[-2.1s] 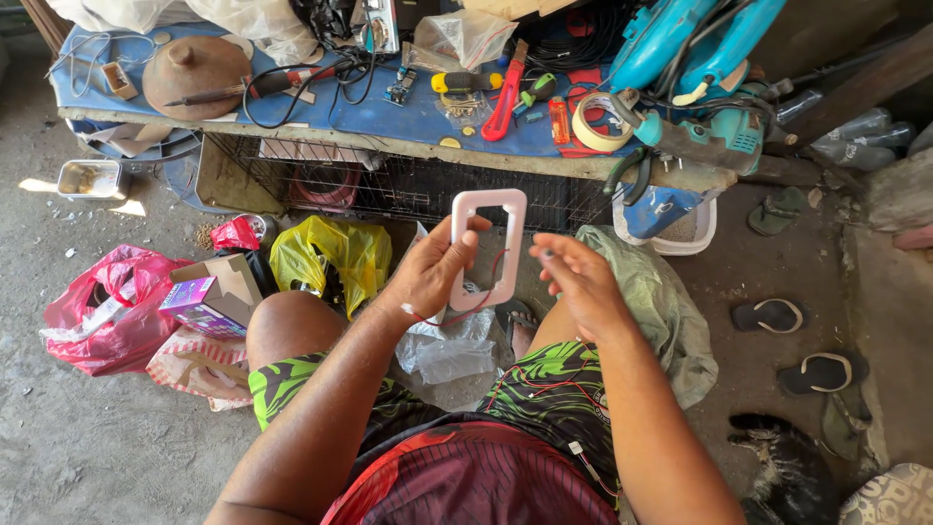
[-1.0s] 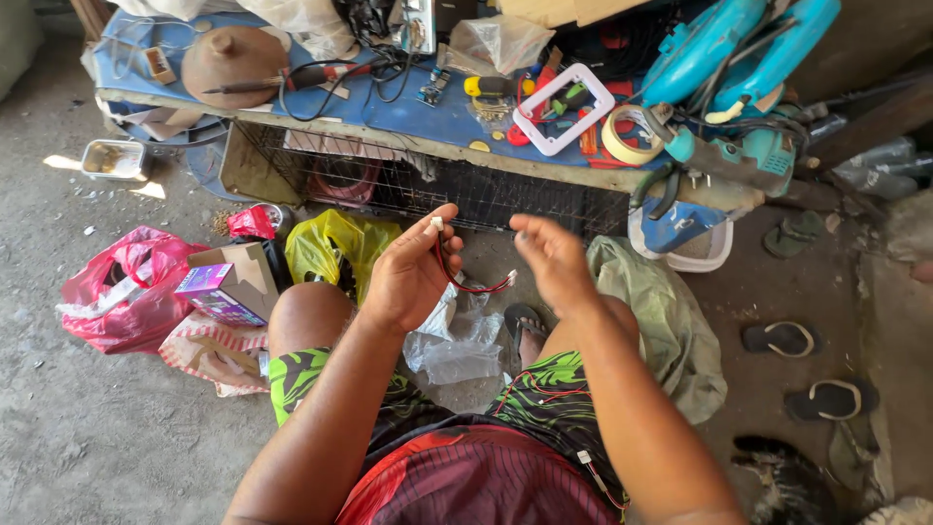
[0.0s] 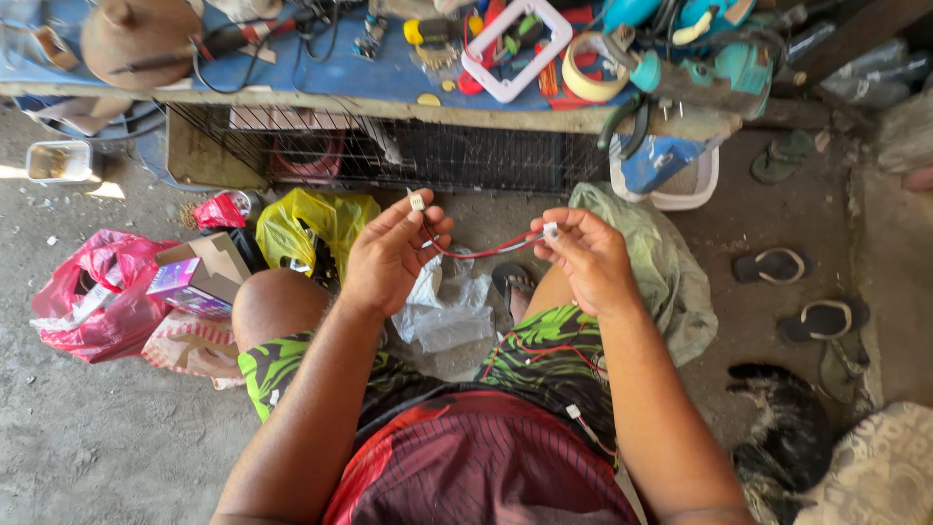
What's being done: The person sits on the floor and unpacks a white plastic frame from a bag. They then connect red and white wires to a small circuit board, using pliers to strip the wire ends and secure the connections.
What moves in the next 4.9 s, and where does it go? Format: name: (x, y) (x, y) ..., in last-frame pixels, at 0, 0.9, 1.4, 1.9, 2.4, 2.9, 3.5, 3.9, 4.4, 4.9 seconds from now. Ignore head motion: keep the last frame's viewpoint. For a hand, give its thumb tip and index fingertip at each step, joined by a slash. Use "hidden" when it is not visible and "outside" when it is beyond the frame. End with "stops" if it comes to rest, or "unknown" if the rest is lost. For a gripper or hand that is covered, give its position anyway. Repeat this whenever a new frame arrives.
red, black and white wire harness: (469, 255) (484, 227) (481, 236) (460, 262) (473, 277) (500, 260) (533, 260) (539, 252) (533, 260) (533, 273)
left hand: (412, 214)/(427, 196) (418, 216)/(416, 198) (419, 217)/(415, 198) (456, 225)/(446, 218) (479, 237)/(470, 223) (485, 259)/(484, 222) (492, 298)/(496, 286) (467, 273)/(477, 281) (449, 257)/(463, 253) (467, 255)/(479, 251)
right hand: (552, 233)/(548, 219) (590, 244)/(590, 233) (581, 256)/(581, 245) (512, 263)/(508, 246) (481, 262)/(477, 242) (515, 240)/(503, 231) (561, 220)/(554, 216) (581, 219)/(576, 214) stops

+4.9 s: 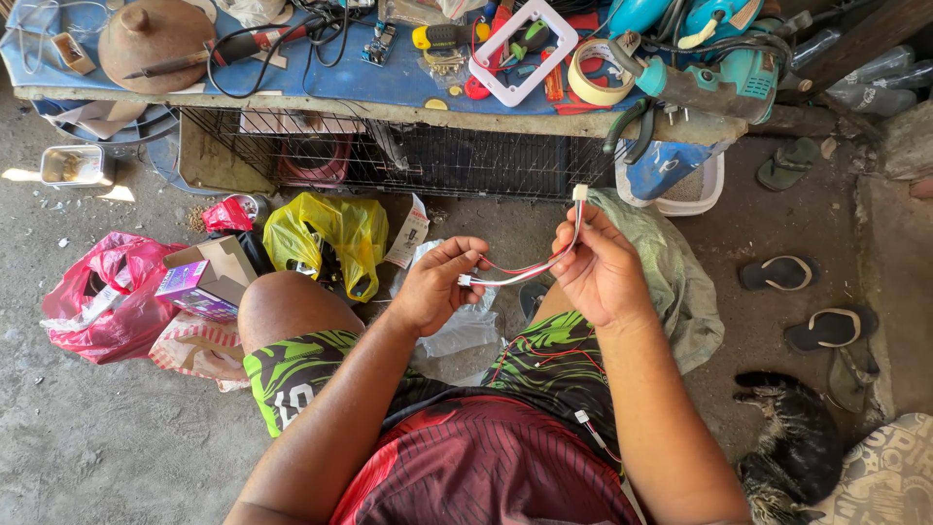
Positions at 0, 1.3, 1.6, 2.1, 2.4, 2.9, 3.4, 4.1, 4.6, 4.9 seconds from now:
red, black and white wire harness: (536, 271) (549, 254) (529, 259) (516, 282) (500, 237) (462, 253) (450, 262) (437, 278) (464, 260) (484, 227)
long red and white wire harness: (592, 370) (592, 370) (592, 370) (592, 370) (592, 370) (622, 396) (615, 402) (608, 424) (607, 379) (607, 379)
left hand: (471, 253)/(483, 249) (500, 295)/(508, 267) (540, 280)/(542, 252) (534, 250)/(539, 253) (476, 209)/(479, 216) (445, 223)/(451, 228) (431, 241)/(440, 237) (417, 251)/(426, 252) (446, 230)/(454, 231) (461, 199)/(467, 200)
right hand: (586, 222)/(576, 214) (585, 225)/(582, 226) (542, 241)/(541, 239) (534, 272)/(538, 277) (570, 298)/(563, 288) (593, 442)/(603, 435) (634, 387)/(630, 386) (571, 388)/(576, 381) (528, 253)/(527, 247) (527, 235)/(514, 229)

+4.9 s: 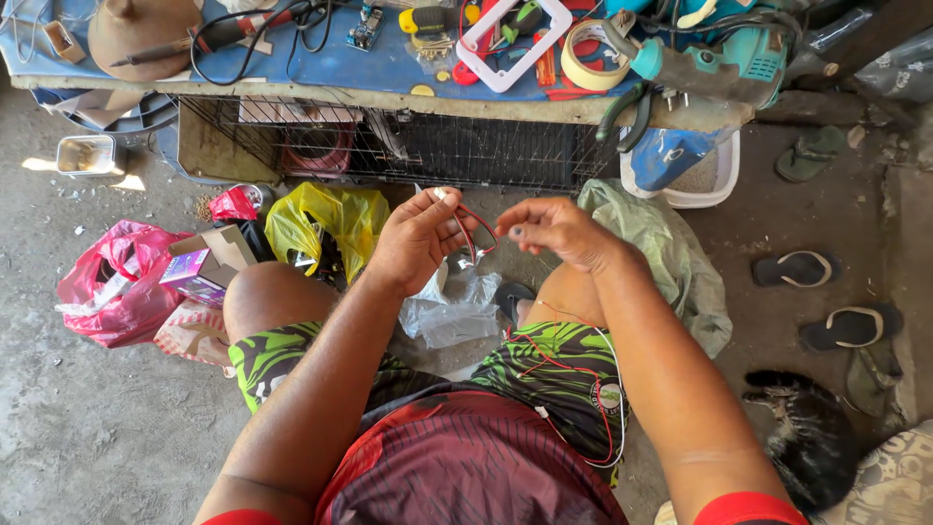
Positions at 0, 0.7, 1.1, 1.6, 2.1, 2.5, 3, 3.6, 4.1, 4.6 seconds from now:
red, black and white wire harness: (469, 226) (487, 202) (498, 206) (518, 191) (498, 197) (482, 190) (451, 182) (439, 187) (410, 179) outside
left hand: (445, 198)/(452, 199) (462, 177)/(467, 169) (482, 175)/(480, 173) (516, 201)/(518, 185) (493, 184)/(493, 180) (469, 170)/(464, 165) (428, 159)/(418, 155) (414, 189)/(406, 186) (388, 149)/(389, 148) outside
right hand: (515, 234)/(502, 228) (517, 229)/(511, 228) (508, 234)/(495, 235) (509, 224)/(505, 234) (500, 246)/(494, 248) (499, 248)/(487, 242) (513, 231)/(497, 227) (539, 197)/(525, 193) (514, 219)/(505, 219) (519, 215)/(515, 217)

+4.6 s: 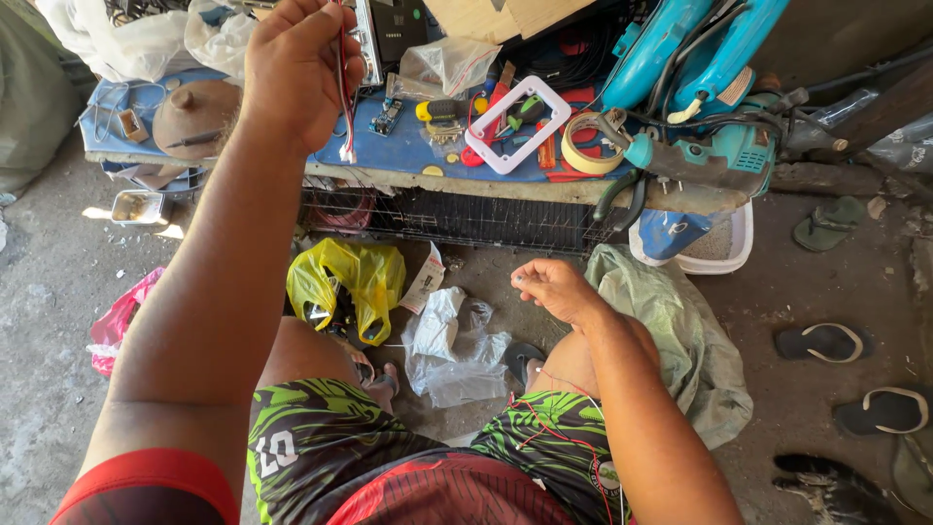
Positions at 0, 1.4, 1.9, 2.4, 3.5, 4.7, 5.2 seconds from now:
red, black and white wire harness: (345, 90) (321, 282) (323, 280) (374, 194) (432, 122) (342, 158) (386, 137)
short red wire with white connector: hidden hidden (501, 61) (562, 66) (495, 145) (535, 113) (536, 109)
left hand: (334, 6)/(333, 12) (290, 262)/(292, 260) (295, 261)/(305, 255) (343, 161)/(352, 166) (425, 82)/(422, 73) (384, 123)/(387, 125) unknown
right hand: (516, 282)/(514, 283) (451, 101)/(465, 95) (507, 104)/(504, 101) (557, 99)/(550, 87) (495, 148)/(491, 146) (525, 120)/(500, 119) (535, 113)/(505, 111)

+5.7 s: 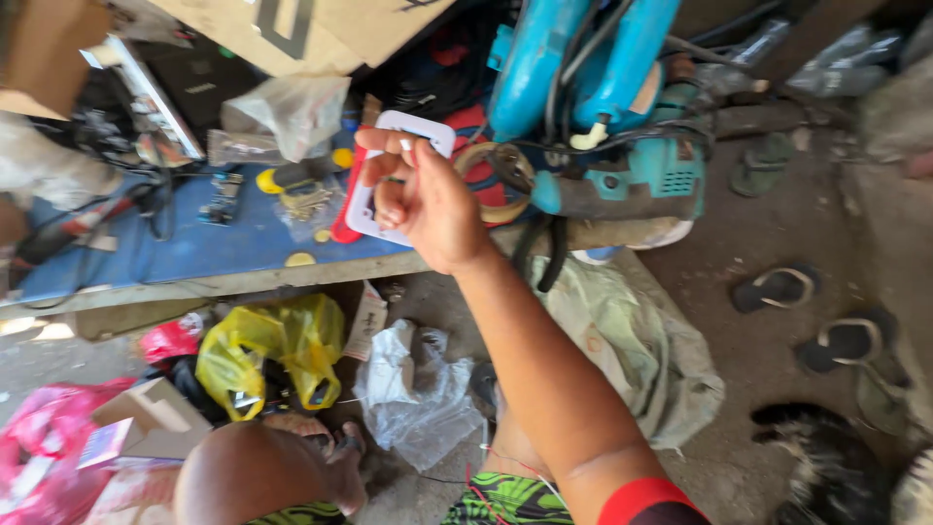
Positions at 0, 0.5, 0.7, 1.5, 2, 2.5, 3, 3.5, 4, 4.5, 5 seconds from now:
red, black and white wire harness: (206, 236) (257, 189) (263, 184) (246, 229) (214, 231) (221, 226) (220, 228) (233, 223) (236, 222) (227, 224) (225, 221)
short red wire with white connector: (405, 147) (368, 162) (360, 178) (347, 205) (366, 176) (369, 175) (327, 203) (328, 205) stops
left hand: outside (258, 185)/(268, 148) (265, 187)/(278, 133) (305, 209)/(311, 199) (275, 204)/(278, 197) (276, 204)/(279, 198) (276, 210)/(269, 202) (284, 208)/(279, 201) (283, 204)/(280, 200) (288, 203)/(281, 200) (292, 206)/(282, 201)
right hand: (419, 145)/(365, 141) (376, 179)/(347, 172) (352, 208)/(340, 192) (341, 219)/(339, 201) (361, 178)/(329, 178) (374, 175)/(343, 156) (336, 210)/(325, 196) (338, 211)/(334, 202) (336, 214)/(333, 204) (332, 216)/(337, 209) (333, 217)/(343, 210)

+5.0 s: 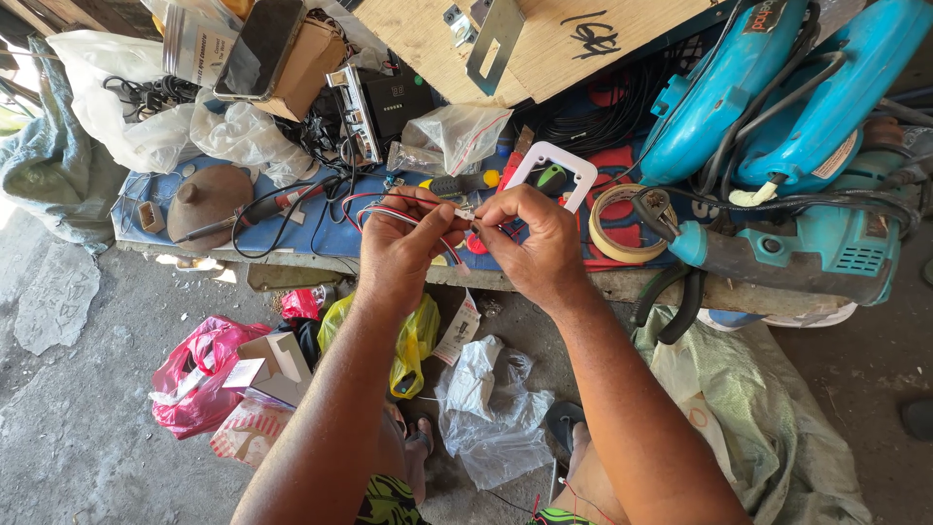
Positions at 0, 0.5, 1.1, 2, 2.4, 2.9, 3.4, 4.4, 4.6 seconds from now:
red, black and white wire harness: (389, 210) (388, 212) (395, 214) (386, 211) (392, 214) (405, 218) (399, 220) (392, 235) (393, 240)
short red wire with white connector: (474, 217) (479, 216) (487, 214) (480, 219) (480, 221) (476, 219) (471, 221) (479, 230) (485, 235)
right hand: (478, 224)/(489, 219) (480, 229)/(493, 225) (486, 220)/(495, 215) (481, 224)/(490, 219) (484, 226)/(490, 220) (481, 222)/(485, 215) (478, 223)/(485, 218) (472, 233)/(478, 225) (467, 234)/(472, 227)

